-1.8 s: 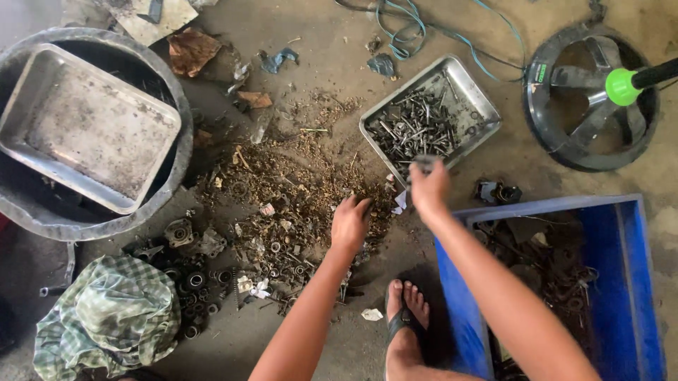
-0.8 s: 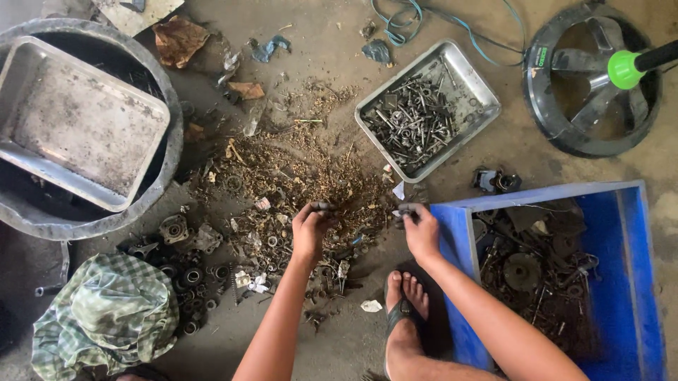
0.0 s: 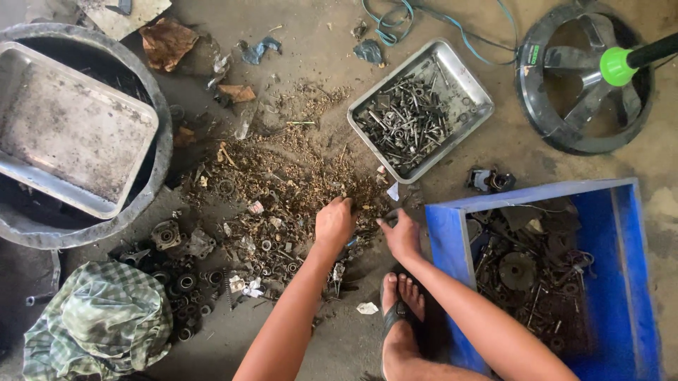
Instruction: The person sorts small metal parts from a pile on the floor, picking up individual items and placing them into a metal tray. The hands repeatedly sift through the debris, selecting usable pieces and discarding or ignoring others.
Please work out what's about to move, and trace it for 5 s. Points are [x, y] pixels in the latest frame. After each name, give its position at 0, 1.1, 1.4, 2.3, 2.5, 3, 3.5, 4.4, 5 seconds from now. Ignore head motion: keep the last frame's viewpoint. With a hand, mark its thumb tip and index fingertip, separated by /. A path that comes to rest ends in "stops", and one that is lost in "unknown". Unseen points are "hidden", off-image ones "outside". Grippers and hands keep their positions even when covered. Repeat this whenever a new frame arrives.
handful of small dark metal parts: [391, 220] [395, 219] [391, 229] [399, 215] [399, 221] [402, 226] [405, 207] [384, 231] [415, 172]
left hand: [353, 216]/[350, 207] [357, 198]/[355, 198] [365, 207]/[366, 206] [355, 203]/[356, 199] [350, 207]/[347, 202] [346, 193]/[349, 196] [369, 216]/[366, 215] [404, 237]/[405, 229] [359, 217]/[354, 210]
right hand: [381, 222]/[390, 219] [388, 227]/[391, 226] [390, 219]/[386, 225] [391, 221]/[403, 220] [390, 226]/[401, 226] [391, 232]/[399, 228] [399, 205]/[404, 204] [378, 194]/[369, 201] [400, 176]/[405, 172]

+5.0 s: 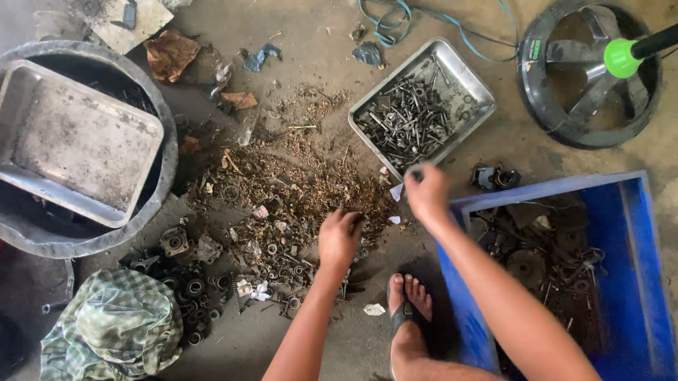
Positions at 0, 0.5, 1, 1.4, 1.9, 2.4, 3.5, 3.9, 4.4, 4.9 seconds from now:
handful of small nuts and screws: hidden hidden [370, 171] [369, 165] [361, 183] [368, 199] [361, 210] [350, 198] [353, 190] [340, 199]
left hand: [361, 222]/[357, 215] [341, 232]/[350, 222] [329, 186]/[331, 182] [305, 211]/[297, 201] [274, 226]/[273, 215] [326, 207]/[318, 200] [296, 220]/[290, 200] [320, 214]/[310, 213] [293, 202]/[288, 200] [321, 205]/[318, 196]
right hand: [401, 180]/[407, 176] [391, 217]/[396, 210] [358, 175]/[361, 175] [362, 175]/[357, 160] [356, 190]/[360, 187] [355, 200]/[358, 204] [350, 215]/[357, 209] [343, 201]/[343, 198] [347, 191]/[350, 187] [345, 199]/[340, 191]

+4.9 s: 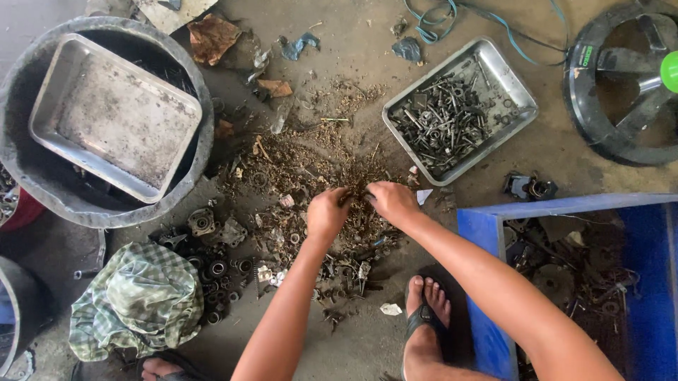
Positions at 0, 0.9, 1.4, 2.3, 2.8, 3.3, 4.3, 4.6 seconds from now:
handful of small nuts and screws: [370, 196] [397, 199] [397, 202] [395, 206] [385, 229] hidden hidden hidden
handful of small bolts and washers: hidden hidden hidden hidden hidden hidden [388, 193] [419, 189]
left hand: [349, 200]/[347, 192] [352, 198]/[354, 199] [348, 198]/[347, 189] [346, 218]/[343, 210] [396, 230]/[393, 218] [356, 208]/[353, 202] [359, 179]/[357, 170] [346, 181]/[353, 171]
right hand: [374, 197]/[370, 188] [384, 202]/[388, 205] [380, 203]/[378, 203] [379, 213]/[381, 204] [376, 198]/[369, 216] [464, 115]/[466, 115] [386, 197]/[384, 186] [411, 197]/[410, 189]

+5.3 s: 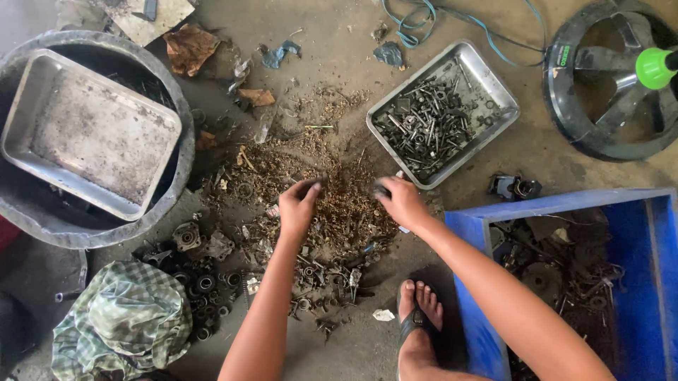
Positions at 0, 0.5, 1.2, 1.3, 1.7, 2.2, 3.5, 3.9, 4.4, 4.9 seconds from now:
handful of small bolts and washers: [382, 190] [396, 209] [373, 222] [371, 230] [403, 215] hidden hidden hidden hidden hidden
handful of small dark fasteners: hidden hidden hidden hidden hidden hidden [398, 187] [401, 184] [394, 183] [380, 183]
left hand: [319, 188]/[320, 185] [322, 202]/[315, 199] [352, 217]/[354, 218] [353, 220]/[356, 219] [356, 228]/[360, 216] [316, 186]/[318, 177] [315, 184]/[307, 172] [293, 171]/[299, 162] [347, 179]/[351, 182] [346, 168]/[354, 168]
right hand: [376, 196]/[375, 187] [387, 203]/[386, 192] [372, 205]/[364, 217] [383, 198]/[359, 218] [395, 196]/[395, 204] [399, 182]/[394, 176] [392, 197]/[388, 183] [386, 192]/[387, 185] [380, 187]/[384, 183] [372, 171]/[369, 174]

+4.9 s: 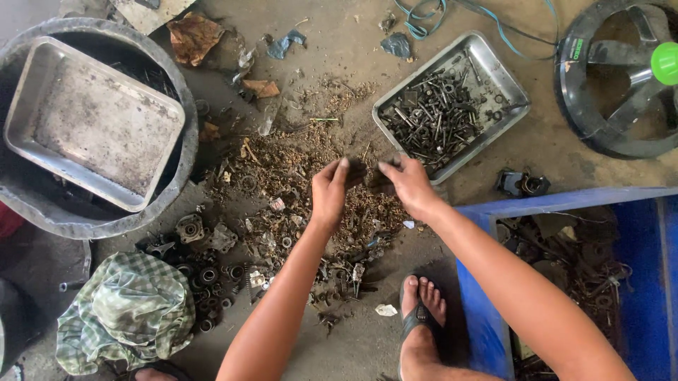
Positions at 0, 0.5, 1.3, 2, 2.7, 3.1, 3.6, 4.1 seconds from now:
handful of small dark fasteners: [383, 177] [428, 128] hidden hidden hidden hidden hidden hidden
left hand: [349, 161]/[357, 161] [347, 181]/[345, 170] [384, 257]/[384, 245] [373, 247]/[376, 233] [382, 251]/[384, 242] [380, 237]/[383, 229] [382, 215]/[392, 197] [317, 183]/[322, 179]
right hand: [375, 165]/[372, 168] [412, 133]/[414, 125] [394, 194]/[395, 186] [408, 196]/[412, 186] [396, 183]/[394, 180] [406, 187]/[410, 180] [418, 189]/[419, 184] [403, 182]/[400, 176]

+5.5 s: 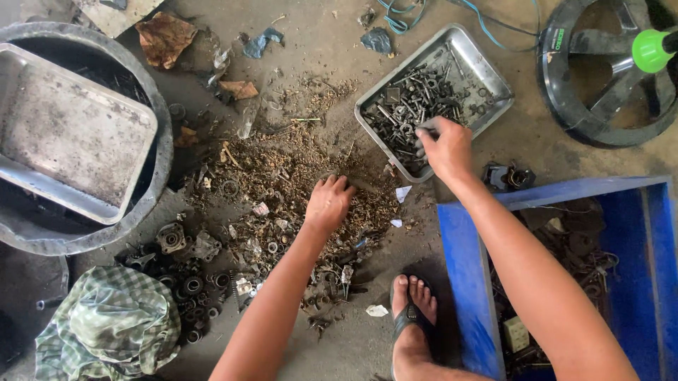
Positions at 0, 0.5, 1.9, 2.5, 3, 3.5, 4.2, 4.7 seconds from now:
small dark bolt: hidden hidden hidden [350, 208] [340, 218] [328, 224] hidden hidden
left hand: [344, 195]/[350, 191] [334, 192]/[338, 183] [341, 204]/[338, 198] [352, 220]/[343, 202] [328, 227]/[333, 222] [332, 229]/[328, 226] [380, 265]/[377, 261] [342, 251]/[339, 246]
right hand: [417, 135]/[418, 132] [382, 175]/[381, 170] [384, 197]/[387, 193] [357, 211]/[358, 202] [348, 208]/[349, 207] [337, 227]/[337, 223] [343, 229]/[340, 242] [408, 135]/[416, 122]

